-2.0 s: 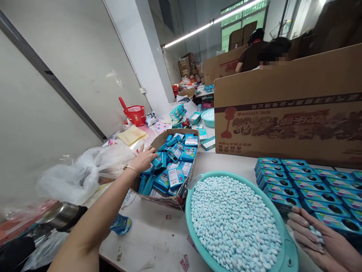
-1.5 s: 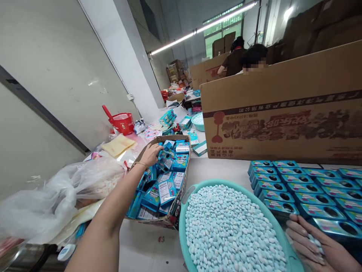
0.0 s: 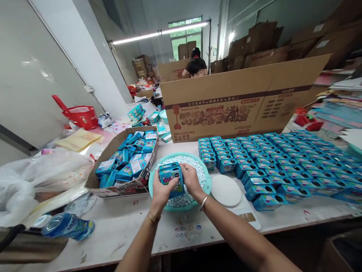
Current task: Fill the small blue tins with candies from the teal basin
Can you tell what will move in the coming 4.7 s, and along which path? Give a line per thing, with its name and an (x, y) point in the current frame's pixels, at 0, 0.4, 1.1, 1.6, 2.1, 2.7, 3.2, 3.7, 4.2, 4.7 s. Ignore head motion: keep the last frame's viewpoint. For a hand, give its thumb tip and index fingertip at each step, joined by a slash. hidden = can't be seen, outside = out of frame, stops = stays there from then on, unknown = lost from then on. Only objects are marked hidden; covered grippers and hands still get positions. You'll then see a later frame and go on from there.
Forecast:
pair of small blue tins: (171, 179) (167, 179) (171, 172) (174, 168) (173, 167) (173, 168) (172, 168) (161, 177) (175, 171) (177, 168)
left hand: (176, 176)/(165, 166) (162, 187)/(165, 174) (173, 178)/(167, 164) (175, 176)/(168, 162) (175, 175)/(169, 163) (176, 174)/(168, 162) (175, 175)/(167, 163) (163, 184)/(159, 171) (176, 178)/(174, 166) (178, 175)/(173, 162)
right hand: (180, 165)/(176, 167) (185, 163)/(184, 162) (175, 155)/(176, 158) (173, 151)/(174, 154) (174, 148)/(172, 155) (172, 148)/(170, 154) (174, 148)/(170, 154) (174, 193)/(168, 177) (177, 159)/(177, 161) (177, 148)/(175, 157)

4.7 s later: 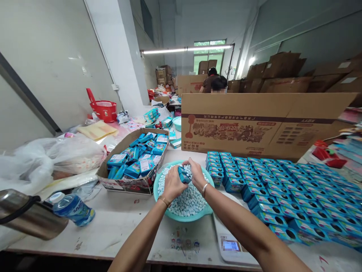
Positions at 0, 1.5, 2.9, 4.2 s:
pair of small blue tins: (184, 175) (181, 174) (166, 194) (179, 178)
left hand: (184, 183)/(181, 168) (186, 182)/(179, 168) (171, 208)/(162, 181) (187, 186)/(177, 168)
right hand: (188, 155)/(184, 164) (182, 151)/(178, 158) (184, 183)/(183, 184) (189, 160)/(187, 163)

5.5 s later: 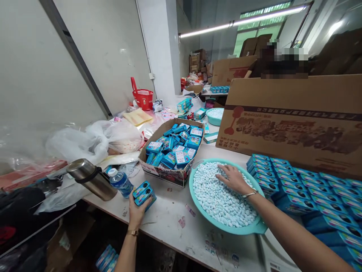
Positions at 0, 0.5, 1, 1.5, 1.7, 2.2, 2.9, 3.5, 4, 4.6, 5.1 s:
pair of small blue tins: hidden hidden (162, 149) (181, 152) (203, 177) (211, 188) (218, 183) (220, 182) (217, 178) (218, 177) (213, 181)
left hand: (150, 196)/(137, 188) (157, 157)/(147, 146) (154, 154)/(162, 144) (167, 162)/(180, 154) (196, 192)/(205, 182) (205, 196)/(206, 190) (216, 193)/(224, 180) (219, 188)/(215, 165) (218, 187)/(216, 165) (219, 185)/(213, 164) (211, 190)/(214, 171)
right hand: (217, 175)/(217, 167) (216, 179)/(215, 171) (163, 150)/(163, 146) (191, 148)/(183, 139) (206, 174)/(200, 153) (226, 214)/(231, 183) (230, 166)/(226, 169) (229, 158)/(228, 162) (232, 157)/(223, 166) (227, 156)/(221, 162) (235, 174)/(233, 171)

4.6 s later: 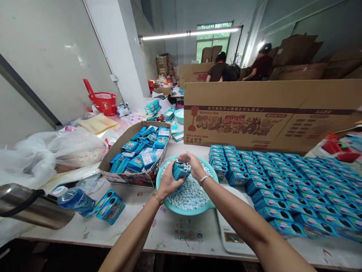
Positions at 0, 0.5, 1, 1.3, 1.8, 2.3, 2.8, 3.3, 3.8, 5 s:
left hand: (182, 179)/(176, 161) (175, 184)/(178, 167) (181, 183)/(182, 167) (185, 180)/(179, 163) (185, 177)/(179, 160) (183, 178)/(182, 160) (183, 178)/(182, 161) (184, 178)/(183, 160) (182, 177)/(181, 160) (187, 178)/(174, 163)
right hand: (185, 151)/(181, 158) (195, 165)/(195, 163) (191, 162)/(190, 165) (192, 154)/(192, 156) (188, 153)/(189, 155) (191, 151)/(186, 156) (189, 150)/(183, 156) (190, 151)/(184, 158) (189, 153)/(183, 158) (193, 153)/(181, 156)

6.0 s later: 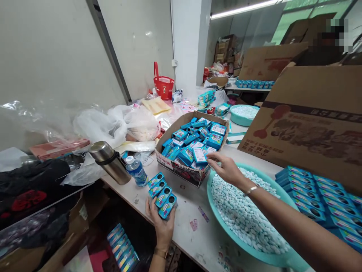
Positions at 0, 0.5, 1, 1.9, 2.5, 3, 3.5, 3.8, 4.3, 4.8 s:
pair of small blue tins: hidden (186, 154) (221, 147) outside (259, 249) (236, 189) (239, 187) (243, 189) (247, 188) (246, 186)
left hand: (172, 206)/(157, 198) (169, 208)/(141, 202) unknown
right hand: (207, 161)/(204, 157) (185, 163)/(185, 149) (228, 143)/(221, 141) outside outside/(289, 265) (236, 173)/(234, 171) (252, 172)/(247, 175) (261, 169)/(256, 171) (268, 166)/(257, 170) (267, 166)/(257, 170)

